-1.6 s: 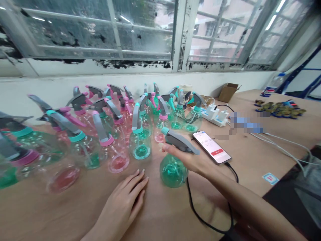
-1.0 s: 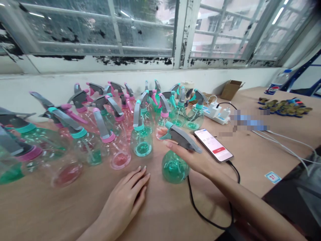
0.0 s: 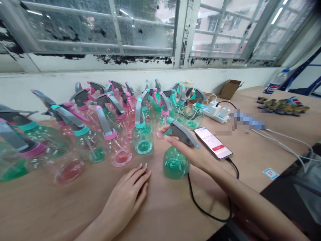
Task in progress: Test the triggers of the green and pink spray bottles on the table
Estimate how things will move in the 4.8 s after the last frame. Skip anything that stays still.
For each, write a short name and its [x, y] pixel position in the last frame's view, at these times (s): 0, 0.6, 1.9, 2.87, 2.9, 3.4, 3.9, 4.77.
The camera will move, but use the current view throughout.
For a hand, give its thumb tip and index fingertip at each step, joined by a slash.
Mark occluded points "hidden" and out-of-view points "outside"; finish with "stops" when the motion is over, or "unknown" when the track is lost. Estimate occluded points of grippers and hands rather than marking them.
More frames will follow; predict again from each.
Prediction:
green spray bottle with grey handle: [177, 155] [186, 127] [183, 120] stops
green spray bottle with grey handle: [194, 113] hidden [197, 115] [217, 149] [213, 152] [164, 166] [157, 164] [171, 163]
right hand: [167, 138]/[163, 131] [185, 110]/[184, 104] [200, 106]/[205, 103] [207, 154]/[199, 138] [203, 160]/[193, 142] [166, 185]/[150, 152] [153, 154]/[139, 143] unknown

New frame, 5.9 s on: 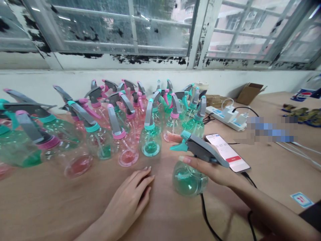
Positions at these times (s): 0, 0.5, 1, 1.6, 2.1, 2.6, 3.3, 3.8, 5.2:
green spray bottle with grey handle: [190, 170] [191, 168] [191, 168] [194, 170] [193, 173] [194, 173] [190, 155] [177, 141] [173, 139]
right hand: [177, 159]/[166, 137] [181, 156]/[174, 147] [181, 157]/[171, 139] [181, 155]/[172, 148] [179, 162]/[170, 141] [179, 161]/[169, 154] [177, 134]/[173, 129] [173, 126]/[182, 121] [189, 96]/[195, 97]

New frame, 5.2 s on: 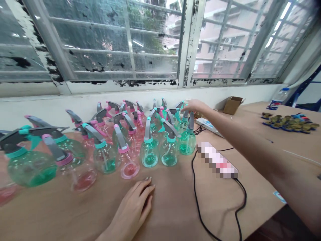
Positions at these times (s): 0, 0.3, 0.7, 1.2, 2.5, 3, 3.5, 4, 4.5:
green spray bottle with grey handle: [184, 118] [185, 118] [203, 111] hidden [174, 196] [184, 198] [197, 182] [187, 187] [174, 186]
right hand: [181, 112]/[186, 112] [185, 110]/[188, 109] [204, 98]/[206, 98] unknown

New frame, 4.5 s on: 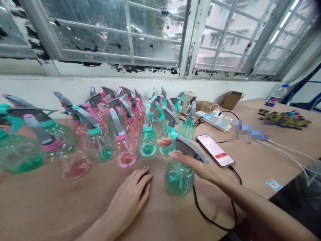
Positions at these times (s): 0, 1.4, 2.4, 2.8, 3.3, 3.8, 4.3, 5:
green spray bottle with grey handle: [180, 171] [178, 169] [180, 171] [179, 171] [181, 173] [181, 178] [190, 167] [190, 146]
right hand: [170, 153]/[159, 144] [169, 155]/[170, 156] [171, 154]/[170, 160] [170, 157]/[161, 142] [173, 152]/[174, 161] [164, 163]/[162, 145] [184, 155]/[184, 155] [192, 133]/[190, 136]

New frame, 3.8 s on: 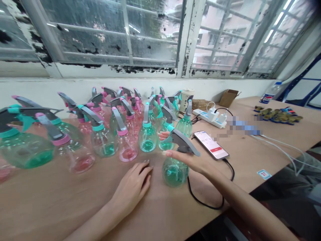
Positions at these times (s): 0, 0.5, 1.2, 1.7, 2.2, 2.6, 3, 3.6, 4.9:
green spray bottle with grey handle: [176, 164] [184, 161] [185, 142] [187, 143] [187, 142] [189, 139] [187, 131] stops
green spray bottle with grey handle: hidden hidden [175, 108] [175, 108] [175, 108] [175, 108] [175, 108] [175, 108] [197, 178]
right hand: [162, 153]/[160, 138] [180, 147]/[180, 148] [188, 128]/[187, 132] [187, 146]/[197, 133] [181, 150]/[194, 136] [181, 148]/[194, 138] [188, 149]/[195, 135] [179, 96]/[180, 95] [248, 115]/[228, 113]

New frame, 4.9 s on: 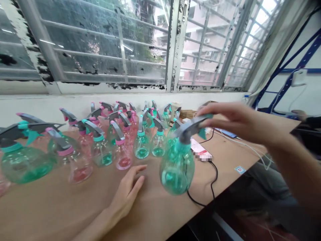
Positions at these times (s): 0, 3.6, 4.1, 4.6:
green spray bottle with grey handle: [178, 164] hidden [178, 173] [177, 171]

